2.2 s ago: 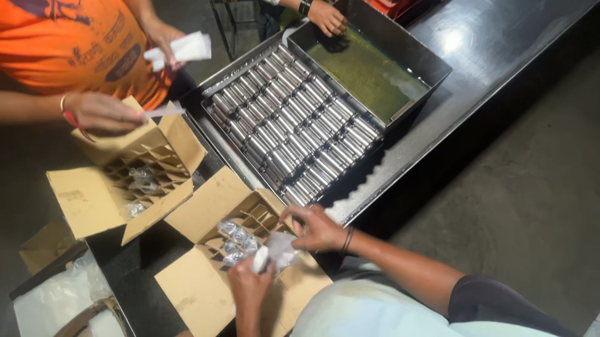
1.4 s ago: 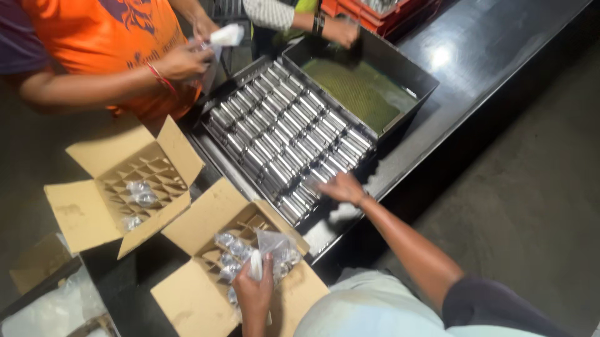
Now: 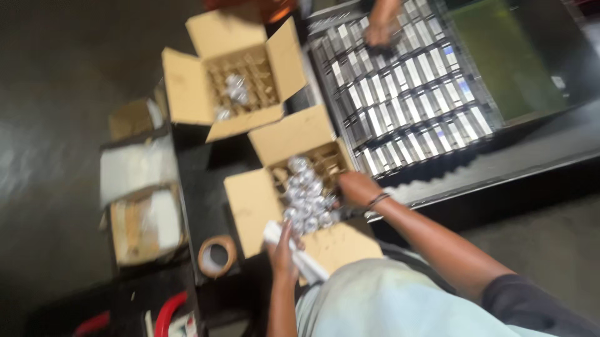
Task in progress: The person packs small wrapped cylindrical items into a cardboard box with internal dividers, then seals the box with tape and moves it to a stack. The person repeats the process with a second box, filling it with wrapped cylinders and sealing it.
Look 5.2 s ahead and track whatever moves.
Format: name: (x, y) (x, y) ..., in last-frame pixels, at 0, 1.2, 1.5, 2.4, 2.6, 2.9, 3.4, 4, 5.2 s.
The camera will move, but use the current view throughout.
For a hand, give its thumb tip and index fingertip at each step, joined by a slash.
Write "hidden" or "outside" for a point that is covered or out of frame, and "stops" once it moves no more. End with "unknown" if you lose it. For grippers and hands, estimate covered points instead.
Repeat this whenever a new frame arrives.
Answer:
stack of white plastic bags: (294, 254) (315, 207) (296, 206) (348, 210) (330, 219) (320, 233) (298, 233) (316, 216) (333, 188)
clear plastic bag: hidden (337, 205) (322, 208) (354, 187) (355, 193) (338, 174) hidden hidden hidden
steel cylinder: hidden hidden (436, 140) (361, 177) (356, 190) (338, 171) hidden hidden hidden
clear plastic bag: hidden hidden hidden hidden hidden hidden hidden (331, 203) (347, 177)
left hand: (289, 223)/(286, 226) (327, 210)/(322, 211) (310, 204)/(304, 213) (351, 179)/(358, 187) (318, 189)/(326, 193) (312, 205)/(312, 202) (293, 211)/(293, 203) (323, 192)/(322, 191) (340, 188)/(334, 190)
right hand: (338, 206)/(343, 197) (351, 201)/(345, 178) (417, 153)/(436, 135) (362, 177)/(351, 177) (360, 182)/(348, 177) (339, 174)/(343, 170) (307, 195)/(314, 184) (336, 199)/(336, 199) (397, 156)/(419, 148)

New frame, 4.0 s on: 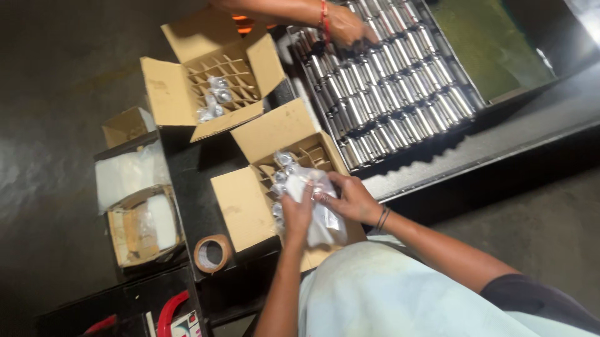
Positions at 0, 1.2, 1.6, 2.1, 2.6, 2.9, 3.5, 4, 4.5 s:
stack of white plastic bags: (307, 208) (320, 180) (312, 186) (302, 229) (313, 222) (315, 215) (312, 220) (304, 212) (305, 182)
clear plastic bag: (321, 195) (334, 168) (327, 156) (315, 177) (315, 147) (311, 140) (310, 146) hidden hidden
steel cylinder: hidden (395, 128) (353, 179) (332, 172) (317, 148) (313, 141) (311, 147) hidden hidden
clear plastic bag: hidden hidden hidden hidden hidden hidden hidden (308, 190) (320, 193)
left hand: (312, 184)/(312, 183) (327, 179)/(322, 182) (321, 182)/(320, 181) (294, 196)/(299, 202) (306, 205)/(313, 196) (311, 198)/(318, 191) (309, 201)/(316, 197) (303, 189)/(305, 182) (319, 184)/(313, 181)
right hand: (325, 190)/(326, 190) (387, 143)/(410, 133) (371, 178)/(368, 184) (335, 182)/(332, 175) (319, 158)/(314, 148) (316, 149)/(314, 137) (306, 158)/(305, 147) (320, 178)/(323, 179) (345, 183)/(345, 167)

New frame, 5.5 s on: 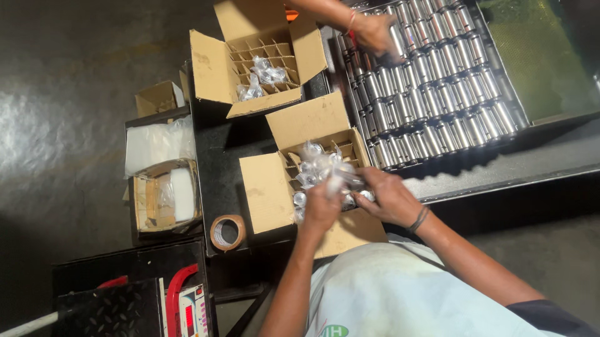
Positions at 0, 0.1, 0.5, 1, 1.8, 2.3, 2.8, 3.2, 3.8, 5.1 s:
stack of white plastic bags: (334, 185) (346, 187) (293, 190) (292, 190) (284, 176) (296, 183) (302, 184) (299, 188) (315, 214) (297, 227)
clear plastic bag: (325, 169) (331, 182) (341, 137) hidden hidden hidden hidden hidden hidden hidden
steel cylinder: (352, 179) (359, 184) (351, 149) hidden hidden hidden hidden hidden hidden hidden
clear plastic bag: hidden hidden hidden (312, 181) (299, 190) (319, 183) (328, 178) (318, 165) (336, 212) (349, 181)
steel cylinder: hidden hidden hidden hidden hidden hidden (401, 106) (337, 179) (338, 208) (348, 179)
left hand: (341, 187)/(344, 180) (347, 188)/(352, 184) (297, 161)/(293, 158) (290, 171)/(292, 164) (303, 176)/(299, 180) (304, 182)/(296, 184) (317, 180)/(310, 187) (315, 181)/(314, 182) (333, 189)/(338, 192) (292, 204)/(298, 195)
right hand: (366, 188)/(362, 181) (356, 183)/(351, 170) (342, 158)/(347, 137) (314, 168)/(317, 160) (364, 148)/(367, 134) (352, 162)/(356, 141) (386, 120)/(395, 119) (357, 170)/(347, 179) (342, 199)/(333, 190) (341, 188)/(337, 178)

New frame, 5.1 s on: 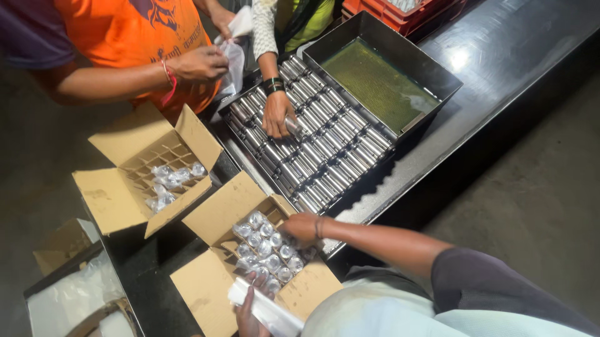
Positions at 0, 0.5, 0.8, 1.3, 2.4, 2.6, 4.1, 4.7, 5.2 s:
stack of white plastic bags: (266, 310) (264, 284) (268, 262) (267, 263) (264, 267) (267, 265) (268, 304) (266, 287) (265, 259)
clear plastic bag: hidden (294, 263) (285, 262) (279, 249) (281, 251) (284, 242) (276, 219) hidden hidden
steel cylinder: hidden hidden hidden hidden (362, 160) (356, 159) (277, 218) hidden hidden
left hand: (252, 288)/(254, 276) (265, 258)/(260, 249) (283, 258)/(280, 265) (275, 261)/(266, 258) (275, 257)/(272, 262) (276, 255)/(275, 262) (249, 275)/(251, 274) (249, 274)/(253, 264) (276, 253)/(276, 251)
right hand: (289, 250)/(282, 242) (289, 243)/(291, 237) (304, 237)/(293, 220) (308, 232)/(293, 220) (357, 175)/(365, 162) (355, 169)/(367, 169) (287, 231)/(280, 219) (261, 276)/(257, 264) (285, 272)/(277, 252)

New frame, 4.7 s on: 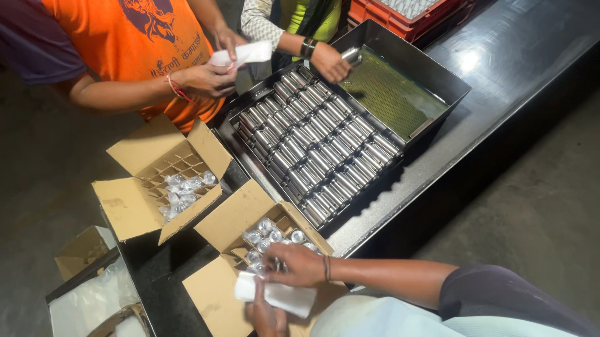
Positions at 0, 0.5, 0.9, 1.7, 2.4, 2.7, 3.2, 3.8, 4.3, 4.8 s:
stack of white plastic bags: (276, 294) (275, 266) (262, 283) (303, 265) (291, 308) (290, 306) (276, 260) (280, 267) (284, 255) (294, 272)
clear plastic bag: hidden (292, 269) (285, 262) (311, 264) (293, 220) (288, 217) hidden hidden hidden hidden
steel cylinder: hidden hidden (364, 174) (313, 253) (294, 220) (288, 216) hidden hidden hidden hidden
clear plastic bag: hidden hidden hidden hidden hidden hidden (295, 269) (277, 264) (274, 252) (312, 260)
steel cylinder: hidden hidden hidden hidden hidden hidden hidden (320, 157) (304, 183) (315, 255)
left hand: (259, 281)/(263, 270) (286, 260)/(285, 258) (275, 277)/(269, 280) (307, 257)/(307, 254) (276, 278)/(279, 280) (279, 287)/(281, 278) (287, 256)/(283, 255) (288, 263)/(284, 266) (290, 248)/(287, 255) (279, 247)/(290, 249)
right hand: (270, 283)/(266, 271) (294, 279)/(286, 259) (351, 197)/(360, 178) (311, 254)/(303, 241) (294, 228)/(291, 217) (286, 228)/(280, 218) (310, 252)/(307, 239) (315, 178)/(329, 158) (310, 176)/(322, 185) (312, 238)/(309, 246)

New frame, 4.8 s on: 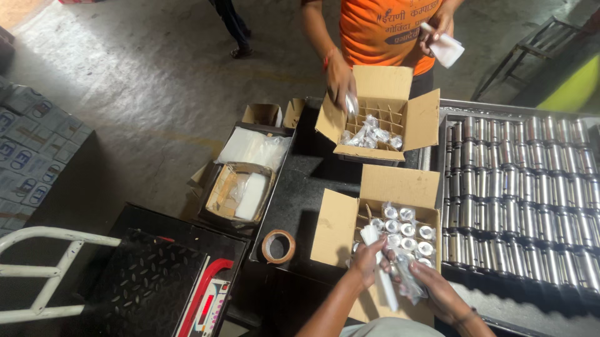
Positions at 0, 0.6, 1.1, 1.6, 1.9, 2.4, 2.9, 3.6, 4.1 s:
stack of white plastic bags: (380, 266) (366, 276) (383, 274) (390, 253) (368, 248) (367, 255) (382, 252) (344, 285) (352, 281)
clear plastic bag: (407, 275) (428, 222) (423, 217) stops
steel cylinder: (408, 274) (428, 222) (423, 217) stops
clear plastic bag: hidden hidden (393, 253) (409, 278) (369, 242) (389, 252) (403, 248) (358, 235) (364, 225)
steel cylinder: hidden hidden hidden hidden hidden (468, 253) (460, 229) (368, 234) (366, 225)
left hand: (388, 239)/(394, 249) (377, 251)/(379, 253) (378, 246)/(386, 244) (400, 257)/(394, 257) (379, 251)/(376, 253) (379, 256)/(373, 251) (398, 249)/(388, 250) (344, 253)/(345, 262) (356, 260)/(361, 260)
right hand: (415, 262)/(403, 264) (429, 219)/(429, 213) (405, 245)/(403, 246) (411, 263)/(411, 244) (442, 255)/(437, 245) (437, 264)/(466, 248) (480, 233)/(468, 247) (369, 238)/(369, 226) (365, 235)/(356, 226)

